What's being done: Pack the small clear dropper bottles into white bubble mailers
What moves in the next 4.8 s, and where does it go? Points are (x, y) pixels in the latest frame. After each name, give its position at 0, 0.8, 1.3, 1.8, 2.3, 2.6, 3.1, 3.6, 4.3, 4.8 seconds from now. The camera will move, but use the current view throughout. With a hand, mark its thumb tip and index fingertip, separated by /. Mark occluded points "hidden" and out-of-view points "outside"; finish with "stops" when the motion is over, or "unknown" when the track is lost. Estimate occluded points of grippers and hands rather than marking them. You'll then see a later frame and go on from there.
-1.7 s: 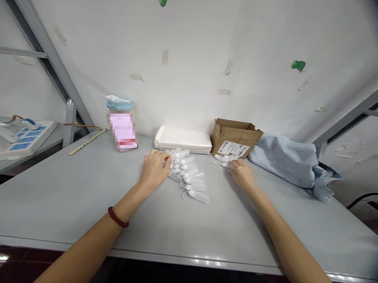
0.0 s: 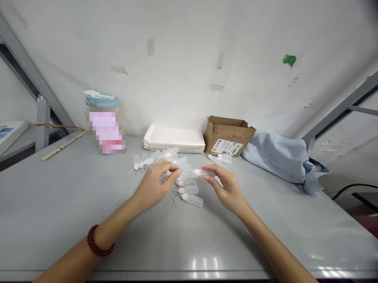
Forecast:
small clear dropper bottle: (204, 173) (201, 176) (201, 179) (200, 178) (196, 182) (196, 180) (192, 179) (193, 179) stops
left hand: (179, 172)/(180, 178) (182, 176)/(183, 182) (183, 180)/(186, 186) (183, 179)/(187, 185) (184, 180)/(185, 188) (184, 179)/(185, 187) (182, 177)/(183, 187) (183, 178)/(185, 187) (184, 177)/(184, 185) (184, 178)/(183, 188)
right hand: (205, 176)/(201, 171) (205, 178)/(198, 173) (206, 179)/(199, 176) (205, 181)/(198, 177) (201, 184)/(191, 178) (200, 185)/(190, 179) (199, 183)/(187, 175) (201, 183)/(190, 173) (200, 186)/(190, 174) (201, 186)/(191, 176)

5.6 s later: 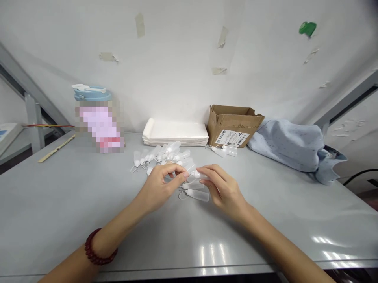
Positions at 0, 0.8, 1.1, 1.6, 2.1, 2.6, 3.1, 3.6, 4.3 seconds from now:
small clear dropper bottle: (219, 152) (219, 152) (219, 152) (219, 152) (219, 152) (217, 154) (213, 159) (207, 170) (208, 173)
left hand: (188, 173)/(189, 182) (189, 175)/(189, 185) (187, 170)/(187, 182) (190, 176)/(189, 187) (185, 172)/(186, 181) (182, 168)/(184, 165) (184, 169)/(187, 166) (185, 169)/(189, 172) (190, 171)/(194, 176)
right hand: (207, 180)/(195, 173) (204, 180)/(194, 174) (203, 180)/(194, 173) (203, 182)/(193, 175) (197, 180)/(189, 172) (218, 159)/(214, 153) (212, 163)/(209, 156) (206, 173)/(199, 166) (208, 174)/(200, 170)

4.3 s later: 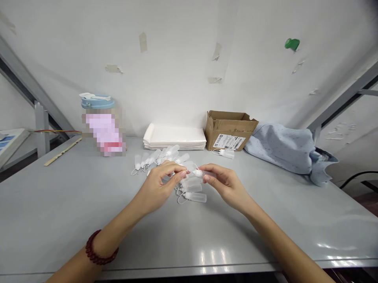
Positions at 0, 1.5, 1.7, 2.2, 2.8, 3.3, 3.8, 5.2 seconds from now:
left hand: (187, 172)/(191, 177) (186, 176)/(190, 183) (185, 175)/(190, 176) (187, 177)/(189, 182) (190, 178)/(191, 183) (188, 173)/(188, 180) (188, 176)/(187, 185) (186, 172)/(186, 180)
right hand: (204, 175)/(197, 172) (203, 177)/(195, 174) (203, 177)/(195, 173) (205, 177)/(195, 175) (204, 176)/(196, 176) (208, 170)/(198, 173) (208, 169)/(204, 173) (204, 172)/(198, 175)

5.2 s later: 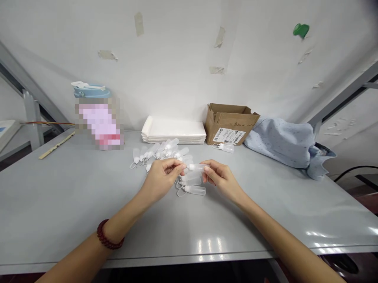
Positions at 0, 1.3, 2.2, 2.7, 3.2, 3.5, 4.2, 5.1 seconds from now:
small clear dropper bottle: (227, 149) (212, 151) (205, 163) (206, 164) (206, 166) (207, 169) (200, 173) (199, 170)
left hand: (185, 165)/(185, 174) (182, 162)/(183, 159) (187, 167)/(190, 174) (187, 167)/(192, 172) (188, 170)/(192, 175) (188, 173)/(193, 176) (186, 174)/(191, 181) (185, 171)/(189, 176)
right hand: (204, 166)/(197, 169) (213, 153)/(209, 152) (207, 165)/(201, 161) (207, 166)/(202, 162) (207, 167)/(202, 164) (209, 171)/(201, 166) (206, 176)/(196, 171) (205, 172)/(195, 168)

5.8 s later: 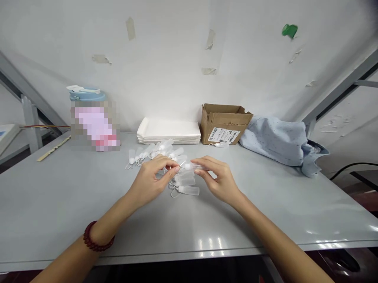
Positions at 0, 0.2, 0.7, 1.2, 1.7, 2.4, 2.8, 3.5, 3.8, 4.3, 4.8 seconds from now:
small clear dropper bottle: (222, 145) (222, 145) (222, 145) (222, 147) (220, 149) (221, 149) (221, 151) (184, 165) (182, 165) (186, 171) (184, 171)
left hand: (178, 168)/(180, 170) (178, 170)/(179, 176) (181, 169)/(180, 178) (165, 157)/(166, 160) (160, 154)/(162, 153) (164, 158)/(166, 157) (164, 157)/(166, 156) (171, 159)/(175, 173) (174, 161)/(176, 165) (177, 166)/(183, 170) (177, 165)/(182, 172)
right hand: (197, 169)/(190, 163) (196, 172)/(189, 167) (197, 171)/(186, 166) (221, 154)/(223, 143) (224, 153)/(217, 145) (224, 152)/(220, 148) (225, 154)/(219, 149) (198, 168)/(187, 160) (195, 171)/(185, 164) (192, 174)/(182, 167) (190, 175)/(179, 169)

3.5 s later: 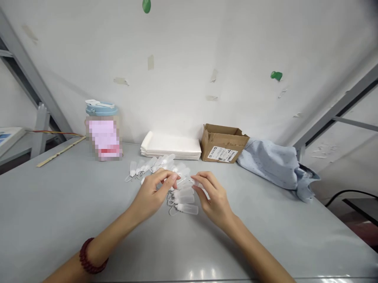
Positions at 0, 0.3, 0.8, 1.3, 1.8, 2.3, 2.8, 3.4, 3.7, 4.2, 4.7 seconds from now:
small clear dropper bottle: (187, 182) (186, 182) (189, 187) (186, 188) (187, 187) (189, 188) (189, 192) (195, 188) (193, 191) (192, 190) (195, 193)
left hand: (176, 175)/(178, 188) (178, 177)/(179, 181) (181, 181)/(185, 186) (180, 181)/(184, 188) (181, 182)/(184, 189) (182, 183)/(185, 190) (182, 188)/(185, 196) (186, 184)/(187, 188) (187, 187)/(186, 195) (186, 183)/(185, 196) (187, 187)/(187, 196)
right hand: (200, 185)/(191, 177) (197, 189)/(188, 180) (194, 191)/(185, 183) (192, 192)/(182, 185) (194, 192)/(184, 186) (194, 191)/(186, 187) (196, 194)/(184, 190) (195, 193)/(188, 184) (196, 192)/(187, 188) stops

